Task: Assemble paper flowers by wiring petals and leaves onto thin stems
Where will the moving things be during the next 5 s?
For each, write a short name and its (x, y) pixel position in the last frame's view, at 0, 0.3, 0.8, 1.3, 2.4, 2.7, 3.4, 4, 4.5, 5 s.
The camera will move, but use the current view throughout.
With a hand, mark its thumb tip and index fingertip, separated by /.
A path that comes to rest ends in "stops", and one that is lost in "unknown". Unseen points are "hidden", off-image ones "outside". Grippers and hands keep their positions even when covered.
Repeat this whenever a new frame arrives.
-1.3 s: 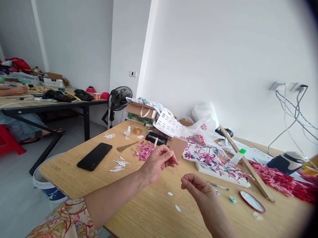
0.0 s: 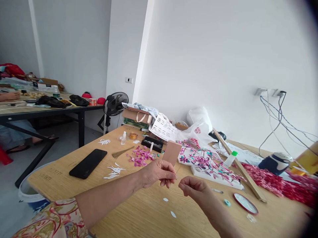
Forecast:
thin gold wire: (177, 181) (180, 177) (183, 172) (189, 167) (191, 174) (192, 173) (190, 173) (190, 172) (191, 172) (190, 175)
left hand: (179, 176)/(175, 178) (181, 178)/(176, 180) (180, 174)/(178, 178) (191, 168)/(186, 172) (193, 177)/(191, 180) (193, 174)/(189, 178) (187, 171)/(185, 170) (188, 171)/(184, 176) (189, 172)/(187, 176) (189, 175)/(185, 179)
right hand: (178, 184)/(182, 192) (182, 184)/(186, 190) (188, 171)/(193, 176) (191, 167)/(189, 166) (192, 170)/(192, 174) (194, 170)/(193, 174) (197, 169)/(196, 172) (196, 169)/(195, 172) (196, 169)/(196, 173) (194, 171)/(194, 175)

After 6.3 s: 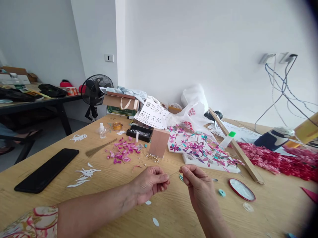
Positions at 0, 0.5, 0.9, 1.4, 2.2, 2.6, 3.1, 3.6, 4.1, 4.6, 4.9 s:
thin gold wire: (174, 173) (173, 173) (177, 165) (170, 172) (170, 175) (168, 180) (169, 170) (156, 189) (149, 193) (147, 190) (147, 192)
left hand: (171, 177)/(163, 179) (169, 176)/(162, 179) (168, 174)/(160, 176) (169, 173)/(163, 177) (167, 176)/(163, 178) (165, 179)/(161, 181) (158, 168)/(157, 167) (156, 186)/(154, 180) (147, 184)/(145, 183) (141, 173)/(145, 178) (143, 180)/(152, 180)
right hand: (182, 167)/(182, 171) (182, 168)/(184, 172) (197, 163)/(194, 166) (172, 169)/(173, 174) (176, 174)/(173, 164) (172, 180)/(171, 185) (176, 181)/(178, 191) (162, 192)/(162, 203) (153, 197)/(154, 210) (153, 197)/(152, 208) (151, 201)/(150, 210)

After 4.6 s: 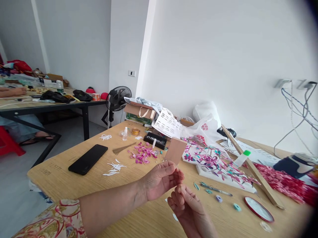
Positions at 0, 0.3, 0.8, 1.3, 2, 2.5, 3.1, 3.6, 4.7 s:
thin gold wire: (178, 180) (178, 181) (177, 182) (175, 179) (180, 180) (179, 183) (178, 190) (180, 193) (180, 193)
white paper petal: (175, 218) (175, 218) (175, 218) (175, 218) (175, 218) (175, 218) (175, 218) (175, 218) (178, 194)
left hand: (175, 166)/(177, 171) (177, 172)/(182, 174) (178, 173)/(177, 176) (175, 167)/(175, 172) (178, 173)/(173, 177) (174, 175)/(170, 178) (168, 203)/(168, 200) (168, 197)/(168, 200) (181, 196)/(178, 192)
right hand: (183, 186)/(182, 195) (182, 188)/(180, 196) (180, 188)/(178, 197) (180, 187)/(179, 197) (182, 186)/(182, 194) (185, 187)/(186, 195) (186, 194)/(182, 197) (184, 213)/(179, 215) (178, 194)/(182, 197)

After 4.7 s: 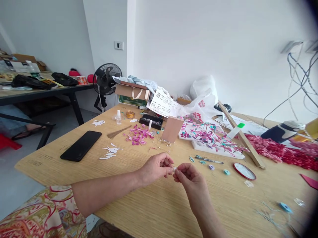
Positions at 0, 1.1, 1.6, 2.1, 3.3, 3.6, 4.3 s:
white paper petal: (174, 169) (171, 171) (170, 160) (165, 150) (165, 158) (165, 159) (172, 151)
red-handled scissors: hidden outside (236, 198) (176, 148) hidden hidden (183, 153)
left hand: (177, 171)/(175, 167) (175, 172)/(171, 172) (171, 161)/(168, 161) (168, 149)/(166, 152) (167, 155)/(164, 163) (167, 157)/(164, 162) (174, 149)/(172, 153)
right hand: (174, 169)/(178, 171) outside unknown

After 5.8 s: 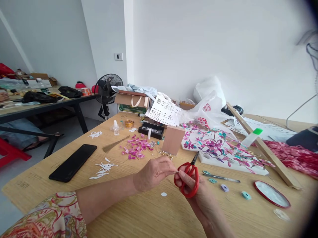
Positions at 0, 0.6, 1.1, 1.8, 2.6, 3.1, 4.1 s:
white paper petal: (177, 172) (178, 175) (174, 174) (175, 171) (170, 173) (168, 174) (159, 165)
red-handled scissors: (189, 175) (192, 175) (189, 175) (187, 175) (183, 177) (181, 178) (172, 187)
left hand: (175, 172)/(180, 175) (177, 173)/(176, 174) (176, 176)/(177, 171) (176, 169)/(175, 170) (172, 174)/(169, 175) (168, 173)/(166, 175) (160, 165)/(158, 165)
right hand: (181, 170)/(180, 174) (177, 173)/(182, 175) (175, 173)/(179, 174) (174, 172)/(177, 174) (168, 177)/(176, 178) (166, 176)/(173, 178) (165, 183)/(159, 182)

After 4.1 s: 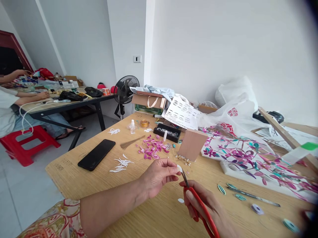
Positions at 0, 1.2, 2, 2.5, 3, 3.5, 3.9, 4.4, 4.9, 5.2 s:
right hand: (185, 189)/(178, 187) (182, 189)/(177, 190) (182, 189)/(178, 191) (181, 190)/(177, 192) (181, 189)/(179, 197) (180, 190)/(178, 198) (180, 190)/(175, 193) (180, 190)/(175, 192) (180, 191)/(178, 196) (180, 191)/(178, 196)

